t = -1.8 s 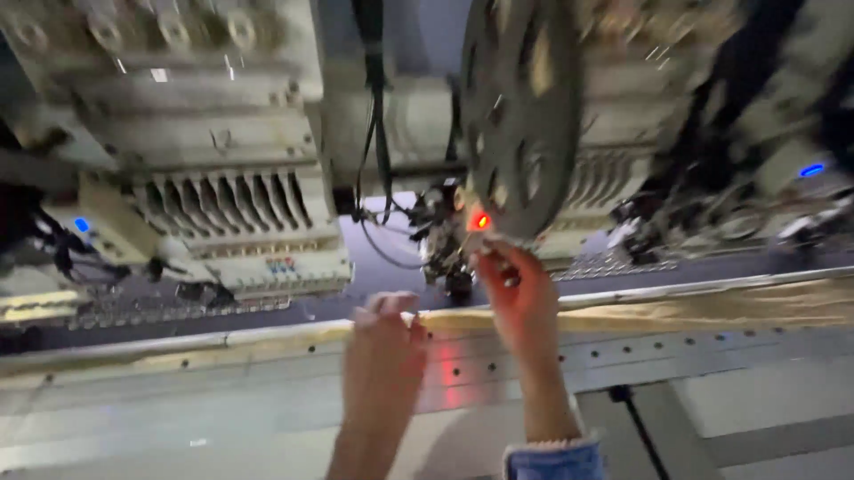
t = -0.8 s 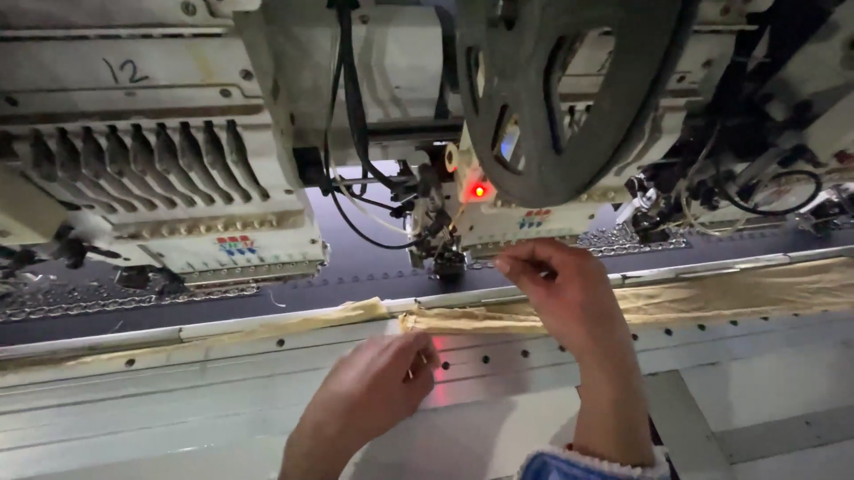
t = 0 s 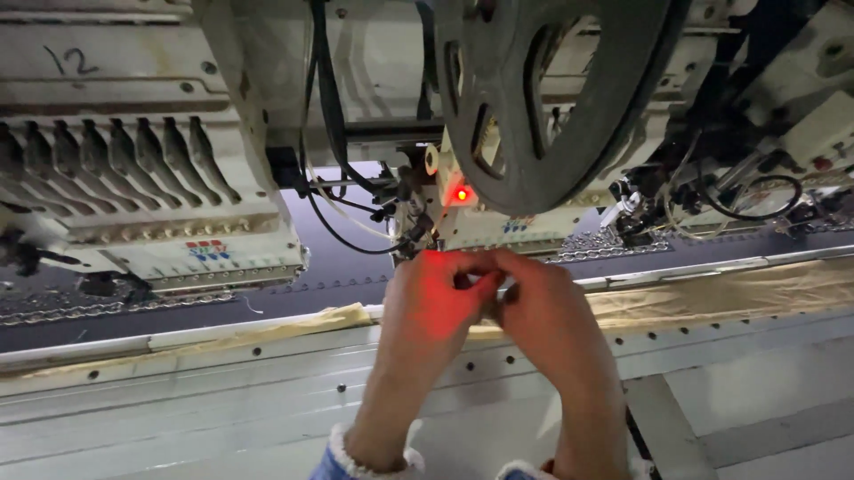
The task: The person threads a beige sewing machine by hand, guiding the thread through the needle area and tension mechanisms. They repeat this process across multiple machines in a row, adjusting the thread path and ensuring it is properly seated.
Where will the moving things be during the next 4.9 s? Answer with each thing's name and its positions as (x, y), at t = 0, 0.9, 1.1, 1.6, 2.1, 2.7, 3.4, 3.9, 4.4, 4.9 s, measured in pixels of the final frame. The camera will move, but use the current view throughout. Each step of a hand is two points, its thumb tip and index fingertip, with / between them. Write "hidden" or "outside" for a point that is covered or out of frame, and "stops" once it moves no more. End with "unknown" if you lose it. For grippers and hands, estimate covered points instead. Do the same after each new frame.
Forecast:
thin embroidery thread: (488, 261) (478, 222) (477, 222) (472, 221) (459, 269) (455, 267) (454, 258) (456, 256) (456, 256) (450, 267)
left hand: (493, 282)/(507, 279) (469, 221)/(481, 254) (469, 231)/(482, 235) (469, 224)/(472, 236) (463, 286)/(465, 296) (458, 269)/(441, 293) (450, 263)/(438, 284) (451, 264)/(438, 283) (451, 264)/(440, 281) (447, 271)/(440, 298)
right hand: (503, 304)/(457, 270) (493, 224)/(494, 228) (489, 211)/(493, 214) (487, 206)/(492, 203) (483, 290)/(459, 263) (468, 252)/(465, 245) (468, 247)/(470, 243) (473, 244)/(477, 241) (472, 243)/(472, 238) (472, 258)/(473, 250)

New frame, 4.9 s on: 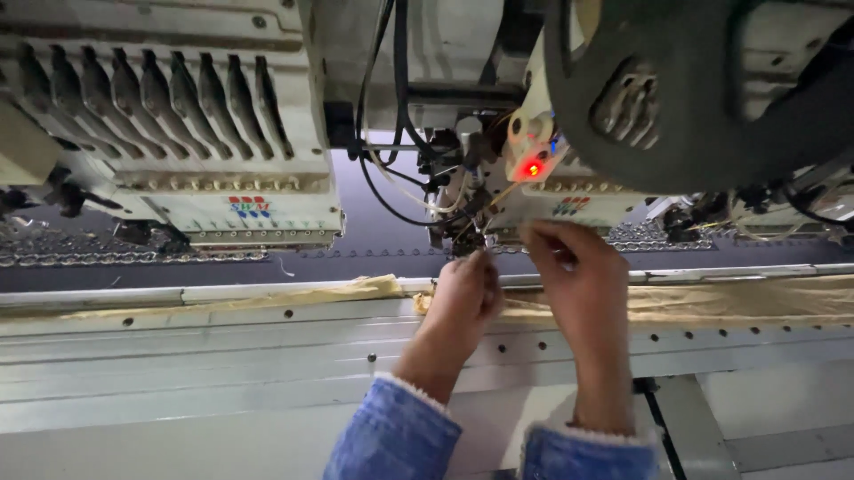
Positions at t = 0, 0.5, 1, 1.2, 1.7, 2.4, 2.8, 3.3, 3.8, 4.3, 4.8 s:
thin embroidery thread: (499, 243) (492, 272) (490, 278) (471, 286) (477, 277) (483, 281) (475, 277) (479, 251) stops
left hand: (492, 247)/(483, 274) (491, 272)/(504, 279) (501, 344)/(509, 337) (476, 294)/(471, 289) (456, 250)/(467, 284) (466, 275)/(476, 270) (460, 273)/(470, 272) (445, 242)/(451, 254) (448, 243)/(450, 253) (449, 243)/(452, 252) (455, 251)/(458, 251)
right hand: (528, 236)/(529, 227) (521, 365)/(522, 390) (508, 260)/(437, 275) (477, 292)/(467, 322) (495, 275)/(489, 280) (496, 281)/(483, 274) (489, 284)/(476, 269) (499, 260)/(505, 256) stops

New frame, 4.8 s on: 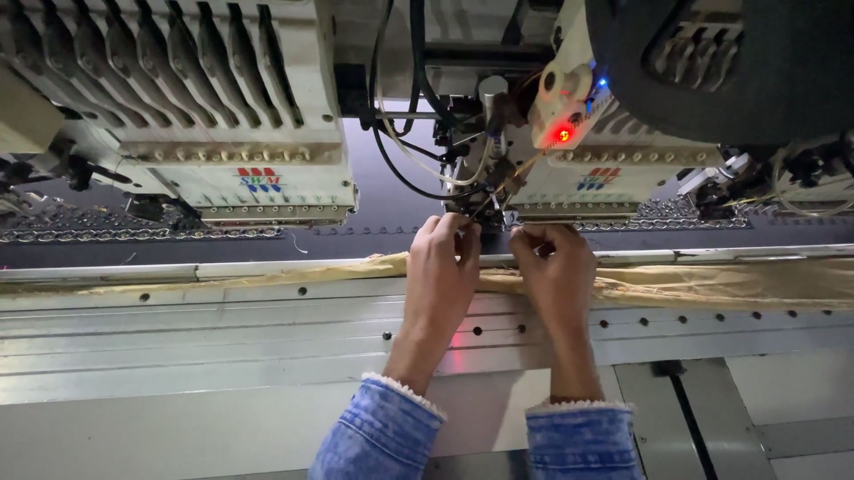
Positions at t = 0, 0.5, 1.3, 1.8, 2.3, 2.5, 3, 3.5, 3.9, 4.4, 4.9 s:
thin embroidery thread: (496, 227) (498, 226) (499, 227) (499, 227) (505, 226) (509, 225) stops
left hand: (473, 229)/(475, 229) (475, 231)/(477, 227) (476, 233)/(484, 222) (479, 234)/(484, 223) (486, 234)/(492, 218) (494, 247)/(502, 222) (500, 246)/(504, 222) (501, 238)/(505, 231) (507, 229)/(498, 227) (502, 231)/(493, 236) (443, 231)/(448, 224)
right hand: (517, 237)/(522, 236) (520, 233)/(523, 234) (517, 235)/(521, 238) (518, 238)/(520, 237) (526, 232)/(528, 237) (524, 233)/(528, 236) (522, 231)/(528, 232) (523, 227)/(528, 230) (526, 227)/(528, 229) (527, 230)/(530, 230) (550, 253)/(530, 229)

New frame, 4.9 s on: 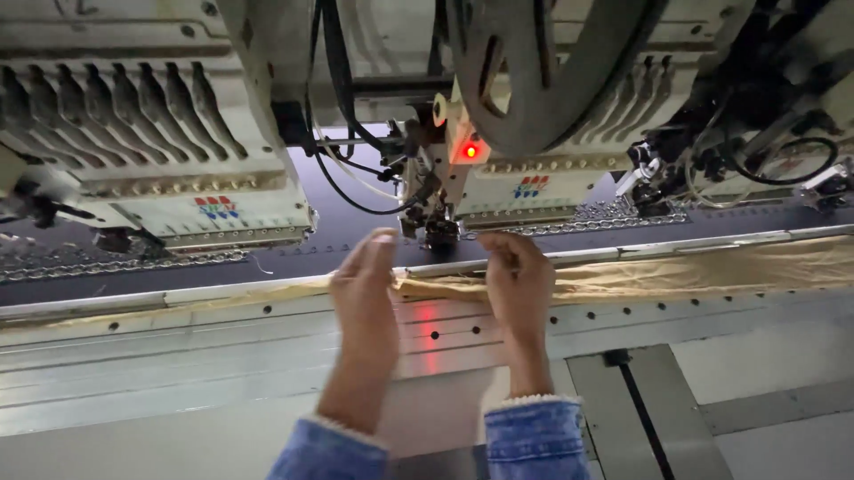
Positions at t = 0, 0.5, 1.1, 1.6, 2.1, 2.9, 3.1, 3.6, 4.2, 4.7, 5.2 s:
thin embroidery thread: (464, 233) (458, 234) (457, 237) (458, 232) (469, 232) (470, 232) (470, 233) (492, 229) (484, 220) (478, 235) (463, 232)
left hand: (394, 241)/(401, 234) (357, 248)/(362, 245) (403, 253)/(421, 255) (402, 262)/(415, 279) (406, 262)/(424, 276) (438, 357)/(441, 363) (438, 355)/(424, 370) (468, 362)/(480, 373) (469, 350)/(481, 353) (463, 333)/(478, 335) (461, 326)/(471, 329)
right hand: (498, 255)/(479, 235) (472, 262)/(467, 235) (475, 258)/(466, 242) (478, 249)/(458, 234) (488, 251)/(478, 238) (474, 249)/(472, 237) (467, 241)/(473, 237) (517, 225)/(511, 234) (494, 223)/(491, 227) (500, 248)/(490, 248) (482, 252)/(494, 234)

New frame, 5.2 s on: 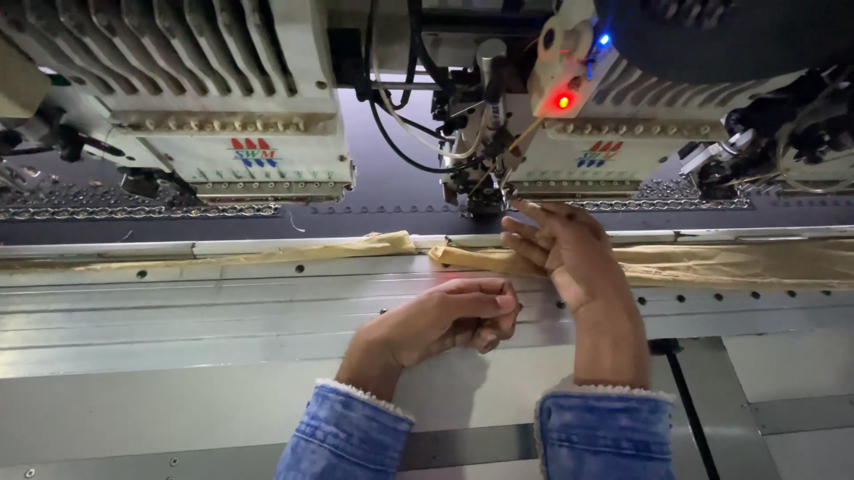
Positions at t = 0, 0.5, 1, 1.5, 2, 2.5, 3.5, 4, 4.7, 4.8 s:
left hand: (506, 303)/(518, 307) (514, 310)/(524, 313) stops
right hand: (531, 225)/(545, 206) (534, 235)/(542, 210) (541, 250)/(548, 218) stops

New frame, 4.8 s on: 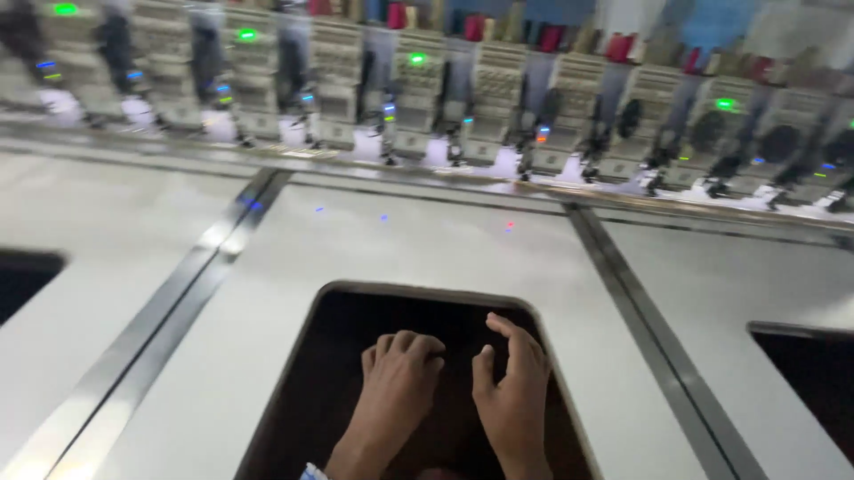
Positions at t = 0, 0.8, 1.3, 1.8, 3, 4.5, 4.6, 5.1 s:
left hand: (439, 359)/(444, 351) outside outside outside outside outside outside (819, 226)/(800, 216)
right hand: (489, 349)/(490, 323) outside outside outside outside outside outside (830, 236)/(819, 229)

